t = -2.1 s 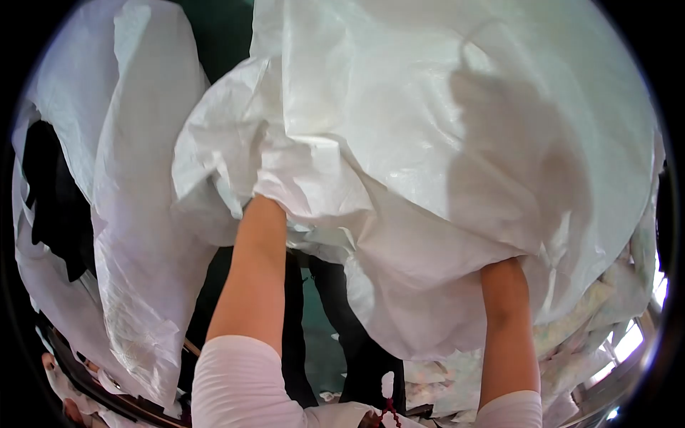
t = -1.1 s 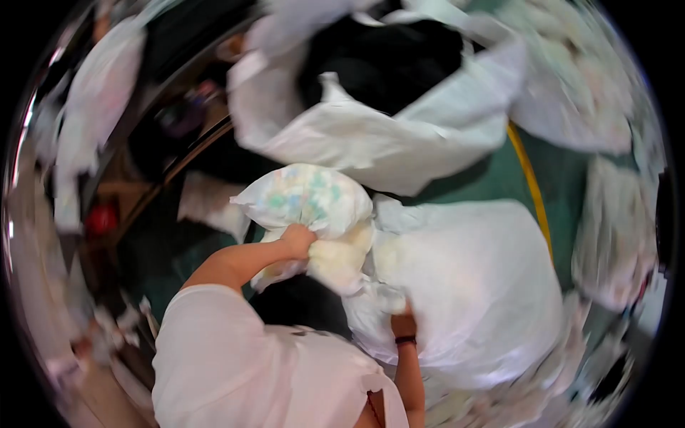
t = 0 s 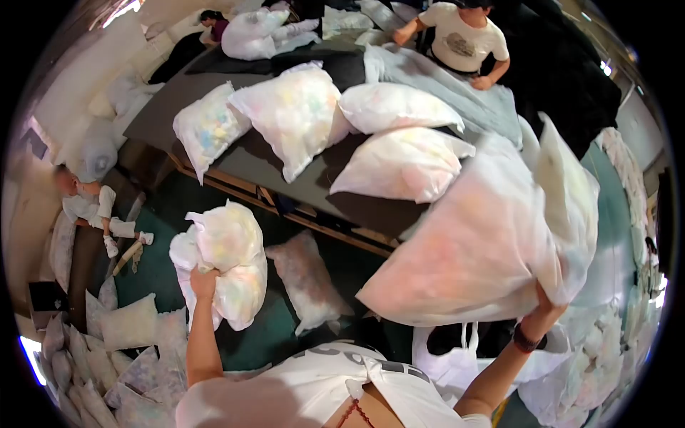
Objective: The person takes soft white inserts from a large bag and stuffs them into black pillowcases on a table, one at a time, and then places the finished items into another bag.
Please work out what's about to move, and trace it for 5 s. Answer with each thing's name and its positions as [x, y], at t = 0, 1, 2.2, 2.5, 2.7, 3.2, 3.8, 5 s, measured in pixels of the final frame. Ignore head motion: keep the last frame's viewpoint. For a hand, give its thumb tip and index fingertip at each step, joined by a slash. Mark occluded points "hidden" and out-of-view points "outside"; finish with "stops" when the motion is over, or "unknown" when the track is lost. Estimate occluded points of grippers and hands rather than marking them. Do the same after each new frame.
white insert with pastel filling: [567, 209] [406, 87] [408, 64] [408, 64] [408, 64] [408, 64] [408, 64] [446, 45]
white insert with blue-green filling: [188, 260] [236, 110] [236, 86] [223, 97] [211, 133] [177, 105] [306, 71] [304, 71]
white insert with pink-orange filling: [466, 246] [321, 115] [324, 74] [316, 95] [306, 97] [299, 111] [298, 140] [298, 140]
white insert with yellow filling: [228, 235] [276, 73] [283, 29] [286, 26] [286, 26] [286, 26] [286, 26] hidden
left hand: [216, 270]/[207, 261] [283, 105]/[279, 103] [249, 71]/[243, 67] [249, 69]/[232, 61] [206, 108]/[180, 116] [154, 107]/[154, 117] [254, 66]/[257, 77] [443, 169]/[453, 151]
right hand: [545, 280]/[556, 263] [356, 75]/[370, 73] [344, 83]/[349, 78] [320, 102]/[326, 97] [309, 105]/[314, 100] [282, 107]/[295, 99] [329, 123]/[335, 120] [485, 45]/[492, 46]

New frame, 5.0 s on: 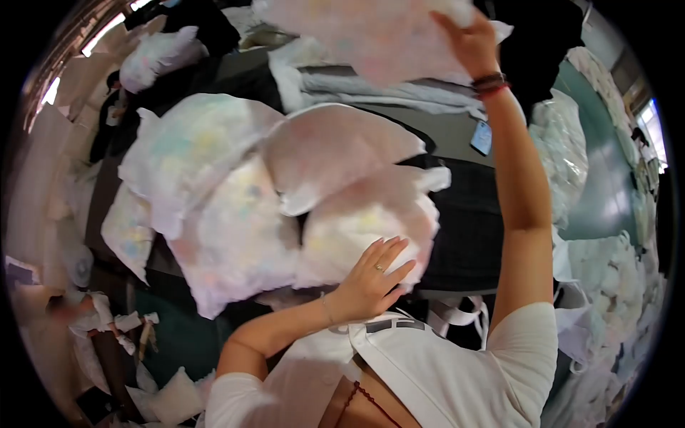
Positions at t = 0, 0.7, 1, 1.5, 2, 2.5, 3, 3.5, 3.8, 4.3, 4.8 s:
white insert with pastel filling: [364, 34] [506, 237] [494, 245] [484, 243] [506, 239] [497, 241] [489, 242] [478, 232] [482, 236] [528, 236] [518, 239]
black pillowcase: [468, 230] [468, 230] [468, 230] [468, 230] [468, 230] [468, 230] [468, 230] [468, 230] [468, 230] [468, 230] [471, 212]
left hand: [402, 289]/[413, 258] [463, 215]/[460, 197] [503, 241]/[507, 231] [488, 233]/[492, 217] [510, 213]/[511, 189] [492, 252]/[490, 223] [508, 252]/[513, 233] [481, 269]/[484, 252] [483, 256]/[469, 233] [511, 230]/[508, 229] [482, 198]/[481, 195]
right hand: [434, 22]/[445, 19] [514, 299]/[509, 291] [517, 221]/[525, 200] [498, 218]/[502, 200] [536, 198]/[540, 183] [537, 226]/[542, 214] [541, 227]/[531, 224] [481, 249]/[485, 224] [484, 239]/[494, 215] [539, 226]/[540, 214] [516, 241]/[522, 207]

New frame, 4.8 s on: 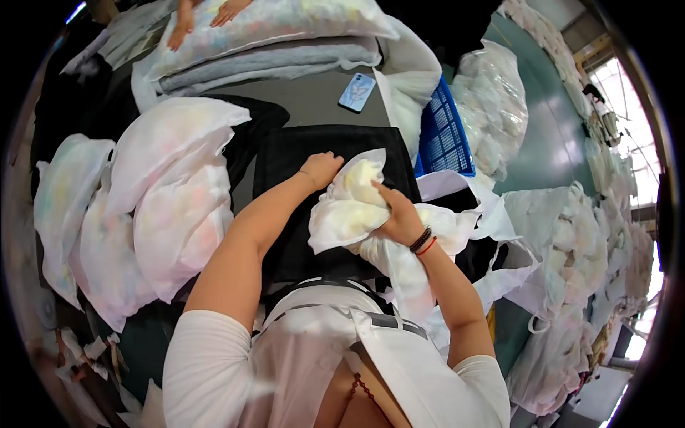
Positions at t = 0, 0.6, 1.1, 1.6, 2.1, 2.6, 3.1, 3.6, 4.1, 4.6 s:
white insert with pastel filling: [380, 219] [389, 213] [366, 218] [355, 208] [354, 226] [345, 228] [314, 230] [311, 262] [339, 197] [390, 231]
black pillowcase: [305, 193] [338, 179] [299, 195] [280, 172] [283, 185] [289, 167] [318, 155] [280, 189] [313, 270] [326, 260]
left hand: [335, 168]/[335, 164] [329, 155]/[330, 137] [327, 185]/[314, 212] [305, 214]/[296, 213] [322, 155]/[314, 153] [296, 186]/[285, 189] [251, 246]/[263, 233] [281, 242]/[282, 223] [281, 222]/[285, 215] [348, 208]/[342, 200]
right hand: [369, 224]/[375, 176] [366, 185]/[366, 169] [347, 193]/[346, 167] [291, 182]/[292, 173] [320, 179]/[324, 162] [307, 180]/[312, 174] [381, 224]/[352, 197] [313, 229]/[283, 207] [354, 217]/[351, 196] [393, 254]/[390, 230]

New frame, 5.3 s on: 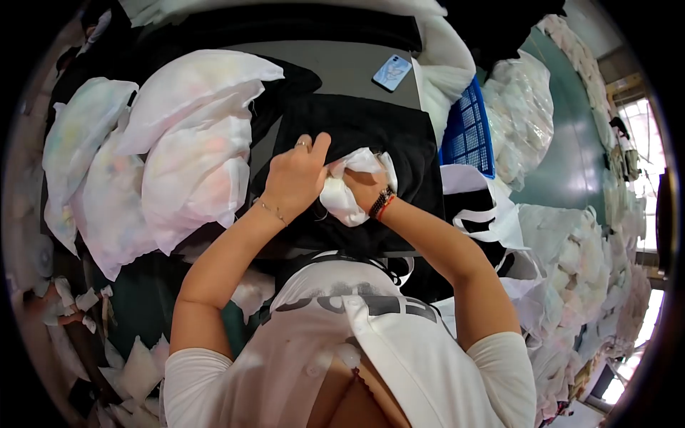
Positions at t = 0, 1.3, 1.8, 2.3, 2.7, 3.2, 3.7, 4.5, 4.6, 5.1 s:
white insert with pastel filling: [356, 185] [370, 192] [349, 190] [393, 189] [343, 148] [382, 176] [384, 167] [386, 152] [387, 157] [391, 159]
black pillowcase: [359, 219] [339, 170] [337, 188] [330, 187] [338, 201] [380, 194] [370, 197] [373, 186] [375, 186] [382, 184]
left hand: [323, 165]/[320, 145] [358, 190]/[343, 193] [328, 174]/[312, 185] [374, 220]/[363, 219] [318, 159]/[313, 169] [378, 196]/[377, 188] [373, 169]/[368, 163] [371, 161]/[367, 148] [347, 170]/[340, 152] [330, 205]/[313, 217]
right hand: [344, 178]/[344, 175] [345, 194]/[332, 183] [336, 200]/[325, 190] [326, 211]/[319, 217] [341, 191]/[347, 194] [397, 181]/[409, 190] [391, 170]/[397, 170] [403, 165]/[410, 159] [421, 184]/[429, 176] [446, 205]/[444, 217]

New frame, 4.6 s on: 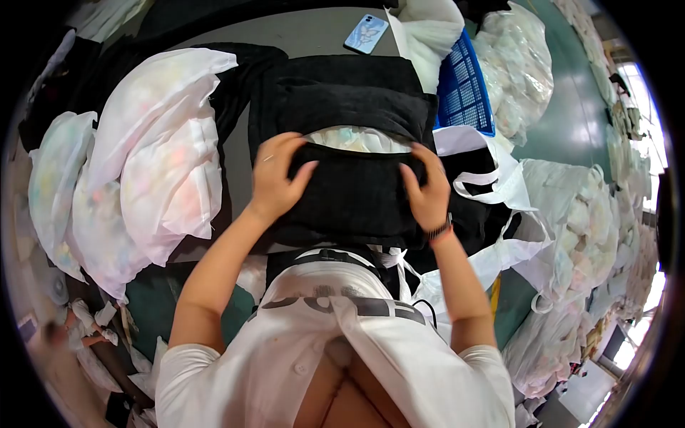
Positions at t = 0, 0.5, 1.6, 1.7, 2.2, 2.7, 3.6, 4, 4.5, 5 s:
white insert with pastel filling: [359, 140] [369, 136] [382, 142] [369, 148] [351, 160] [353, 148] [406, 161] hidden hidden hidden
black pillowcase: [351, 171] [364, 164] [365, 165] [362, 167] [350, 177] [359, 168] [347, 180] [334, 186] [353, 219] [358, 213]
left hand: [313, 162]/[301, 143] [306, 198]/[291, 211] [296, 166]/[298, 155] [292, 166]/[293, 154] [293, 175]/[291, 169] [278, 167]/[298, 167] [276, 167]/[290, 183] [256, 181]/[254, 176] [384, 174]/[397, 171] [399, 164]/[391, 161]
right hand: [403, 166]/[413, 154] [438, 181]/[438, 193] [332, 156]/[338, 154] [329, 161]/[335, 158] [297, 198]/[301, 188] [292, 180]/[297, 179] [356, 178]/[365, 178] [400, 166]/[407, 173] [394, 198]/[396, 200] [409, 181]/[412, 185]

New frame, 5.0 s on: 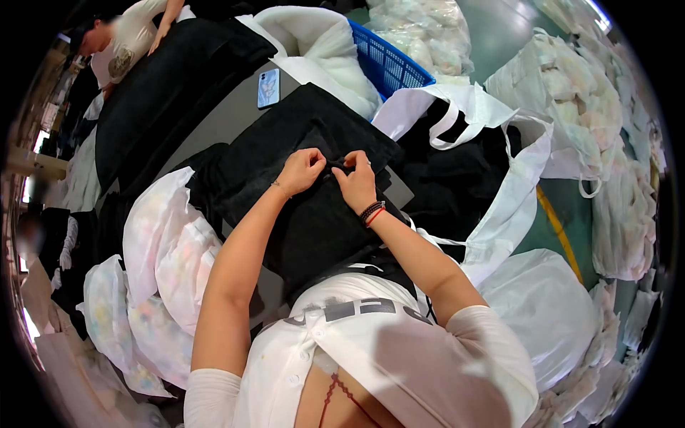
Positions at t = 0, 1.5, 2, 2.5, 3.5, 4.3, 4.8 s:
black pillowcase: [321, 214] [330, 214] [356, 225] [498, 189] [512, 279] [459, 234] [461, 289]
left hand: [324, 159]/[320, 162] [315, 177]/[317, 171] [291, 207]/[300, 195] [343, 235]/[343, 228] [340, 266]/[341, 255] [352, 264]/[351, 254] [353, 279]/[353, 270]
right hand: [338, 165]/[344, 166] [339, 173]/[340, 170] [368, 174]/[363, 182] [502, 214]/[492, 210] [500, 309]/[498, 311] [473, 233]/[473, 237] [468, 302]/[467, 306]

